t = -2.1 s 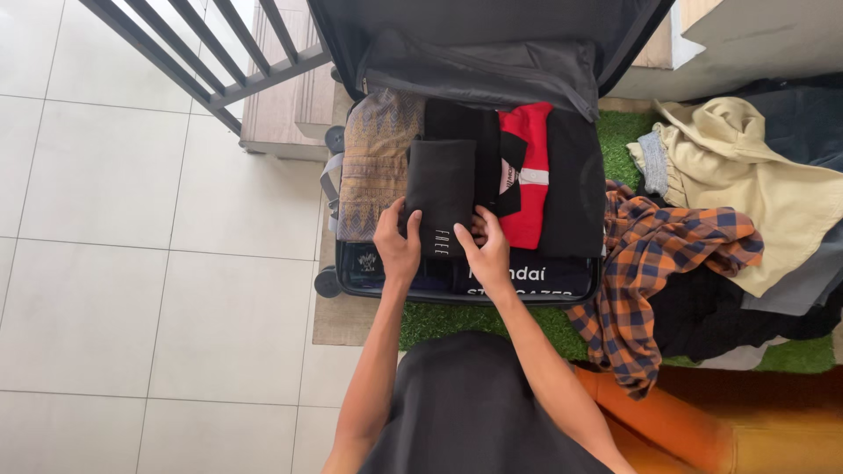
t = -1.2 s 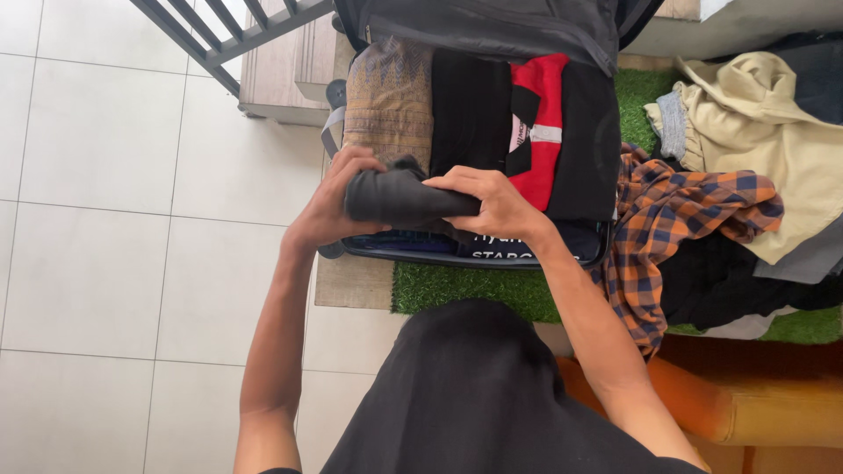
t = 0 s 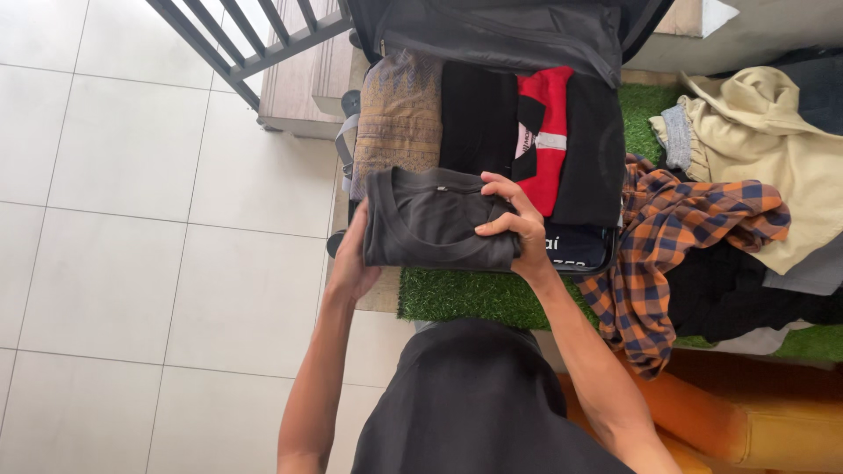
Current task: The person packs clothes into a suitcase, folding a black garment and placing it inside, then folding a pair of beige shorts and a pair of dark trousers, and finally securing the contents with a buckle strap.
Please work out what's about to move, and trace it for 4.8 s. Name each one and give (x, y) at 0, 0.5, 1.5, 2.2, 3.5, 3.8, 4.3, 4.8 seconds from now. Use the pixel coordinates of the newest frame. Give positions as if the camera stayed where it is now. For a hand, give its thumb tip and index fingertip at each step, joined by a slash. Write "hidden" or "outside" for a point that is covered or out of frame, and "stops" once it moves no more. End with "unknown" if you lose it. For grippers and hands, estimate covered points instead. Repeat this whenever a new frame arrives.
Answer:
folded black T-shirt: (439, 221) (441, 224) (422, 247) (421, 240) (421, 235) (431, 236) (419, 238) (416, 235)
left hand: (359, 212)/(379, 187) (397, 226)/(371, 189) (397, 280)/(381, 213) (393, 245)/(380, 212) (405, 244)/(389, 209) (427, 241)/(429, 208) (418, 259)/(440, 234) (417, 256)/(445, 241)
right hand: (468, 249)/(477, 234) (536, 208)/(504, 194) (460, 258)/(463, 215) (451, 240)/(458, 217) (453, 240)/(468, 208) (462, 230)/(468, 212) (485, 233)/(485, 222) (466, 261)/(464, 227)

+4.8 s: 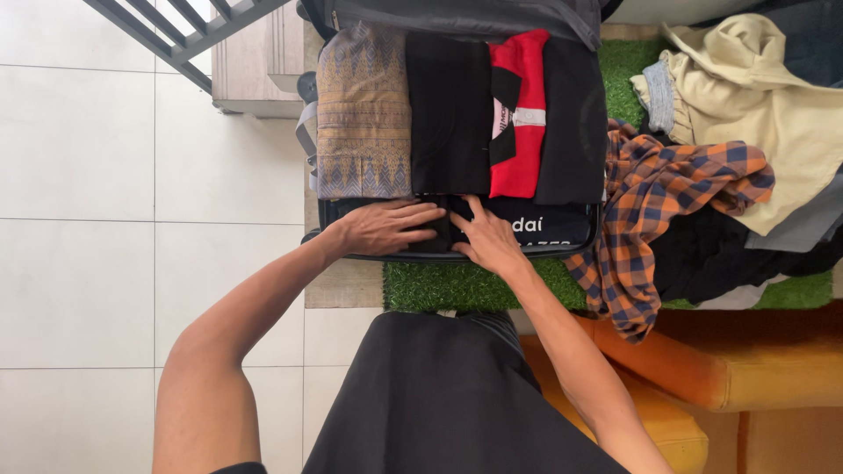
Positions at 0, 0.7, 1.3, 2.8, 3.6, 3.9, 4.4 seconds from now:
folded black T-shirt: (402, 226) (401, 229) (402, 229) (401, 228) (377, 211) stops
left hand: (404, 249)/(432, 230) (404, 242)/(429, 231) (391, 235)/(399, 223) (404, 231)/(404, 215) (480, 203)/(471, 188) (568, 207)/(566, 201) (607, 214)/(601, 209)
right hand: (456, 250)/(451, 214) (461, 247)/(459, 219) (455, 244)/(464, 201) (449, 223)/(458, 209) (574, 200)/(566, 193) (651, 190)/(658, 184) (783, 114)/(811, 99)

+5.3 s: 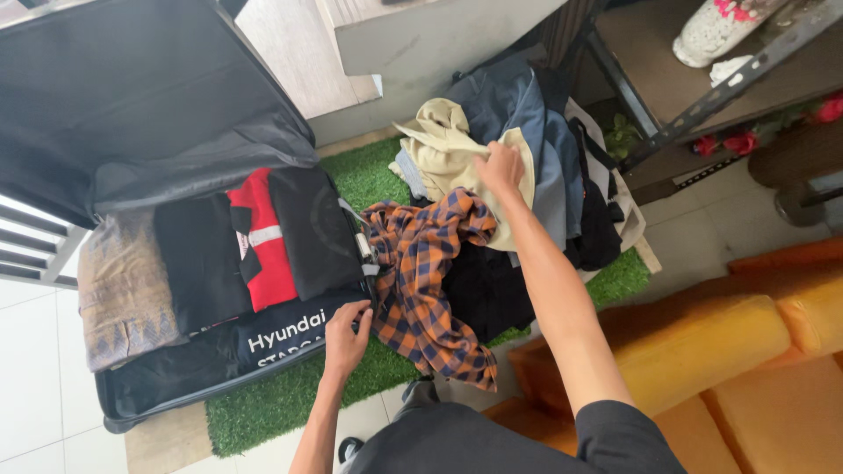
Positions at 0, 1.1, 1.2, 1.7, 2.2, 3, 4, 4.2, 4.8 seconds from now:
beige shorts: (468, 165) (428, 329) (425, 347) (344, 420) (365, 356) (358, 371) (213, 456) (202, 412) (232, 343)
left hand: (368, 311)/(367, 302) (351, 342)/(352, 314) (342, 355)/(339, 333) (308, 404)/(294, 391) (260, 392)/(220, 392) (251, 409)/(236, 400) outside (54, 433)/(36, 413) (98, 352)/(100, 343)
right hand: (479, 159)/(491, 157) (524, 258)/(489, 248) (529, 282)/(511, 273) (331, 426)/(341, 337) (462, 289)/(461, 279) (401, 278)/(394, 262) (375, 308)/(383, 302) (354, 279)/(366, 263) (340, 244)/(342, 240)

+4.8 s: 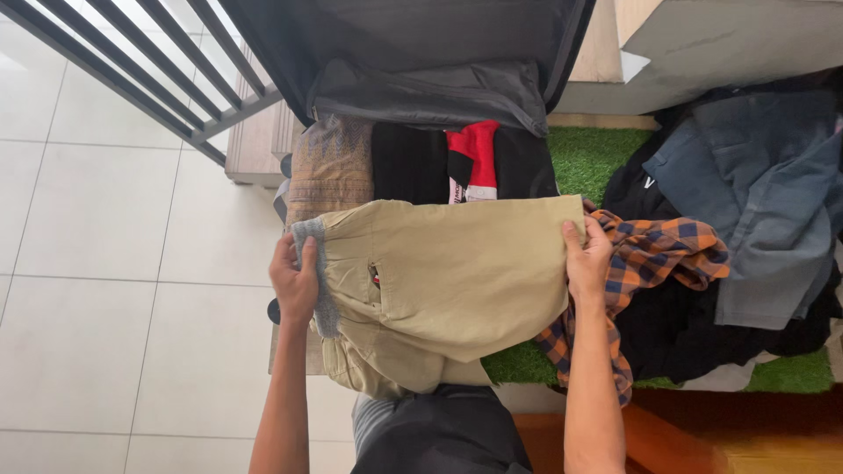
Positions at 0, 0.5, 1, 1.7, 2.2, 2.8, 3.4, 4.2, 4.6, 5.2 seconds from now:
beige shorts: (435, 283) (428, 255) (430, 254) (425, 246) (418, 248) (415, 254) (413, 263) (407, 272) (406, 268) (404, 293)
left hand: (311, 241)/(307, 231) (303, 175)/(291, 169) (315, 180)/(300, 160) (312, 173)/(309, 154) (353, 192)/(333, 170) (453, 239)/(440, 204) (434, 290)/(423, 265) (330, 348)/(328, 336) (318, 321)/(323, 307) (299, 378)/(281, 344)
right hand: (566, 224)/(563, 220) (556, 165)/(558, 162) (544, 172)/(541, 173) (540, 157)/(538, 159) (544, 162)/(553, 156) (547, 210)/(571, 190) (488, 241)/(520, 212) (447, 358)/(463, 341) (390, 379)/(415, 362) (536, 372)/(530, 363)

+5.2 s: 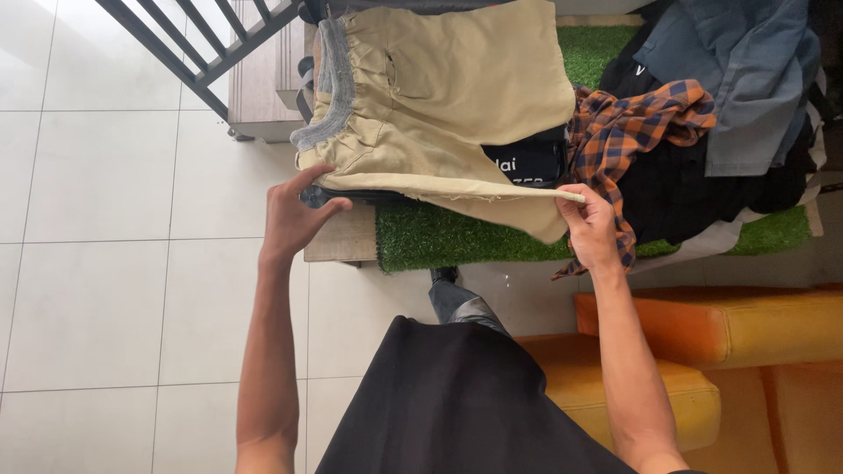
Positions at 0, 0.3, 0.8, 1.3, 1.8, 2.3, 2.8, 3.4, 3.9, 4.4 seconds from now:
beige shorts: (441, 118) (440, 115) (460, 78) (448, 81) (443, 90) (438, 80) (442, 67) (439, 86) stops
left hand: (347, 201)/(329, 172) (312, 157)/(309, 141) (331, 74)/(322, 63) (349, 69)/(341, 30) (347, 73)/(333, 61) (339, 48)/(322, 45) (339, 44)/(324, 20) (342, 74)/(317, 67) (338, 84)/(312, 68) (337, 75)/(314, 60)
right hand: (559, 197)/(551, 196) (559, 174)/(548, 176) (600, 58)/(589, 55) (566, 51)/(560, 55) (554, 72)/(550, 72) (538, 37)/(536, 38) (545, 51)/(549, 46) (549, 77)/(549, 74) (539, 57)/(543, 46) (544, 77)/(561, 53)

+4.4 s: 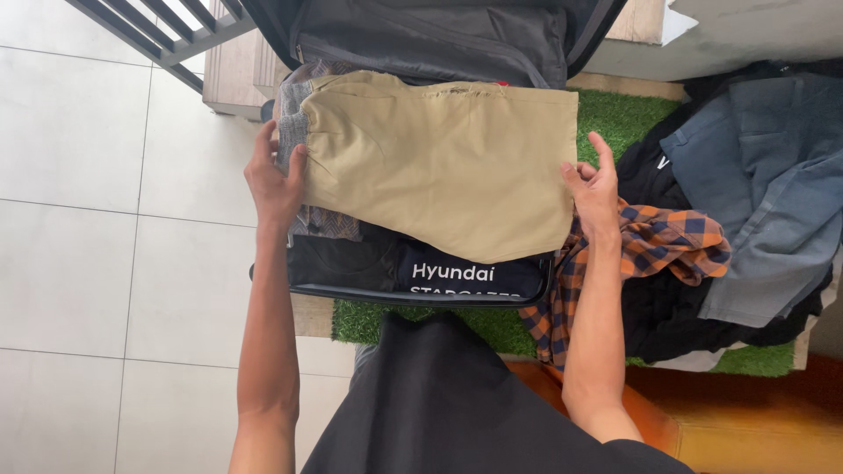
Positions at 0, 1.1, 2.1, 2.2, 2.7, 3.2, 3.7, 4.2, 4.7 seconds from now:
beige shorts: (432, 165) (435, 150) (430, 142) (430, 143) (429, 143) (438, 139) (431, 142) stops
left hand: (306, 147)/(279, 122) (450, 198)/(449, 192) (462, 195)/(464, 166) (459, 194)/(468, 171) (470, 183)/(471, 180) (466, 200)/(462, 197) (469, 203)/(473, 194) (460, 182)/(467, 177) (458, 198)/(484, 177)
right hand: (563, 165)/(591, 132) (578, 166)/(581, 151) (562, 197)/(565, 194) (563, 194)/(568, 192) (568, 174)/(580, 159) (590, 137)/(576, 127) (568, 166)/(562, 167) (556, 203)/(568, 187) (558, 191)/(571, 182)

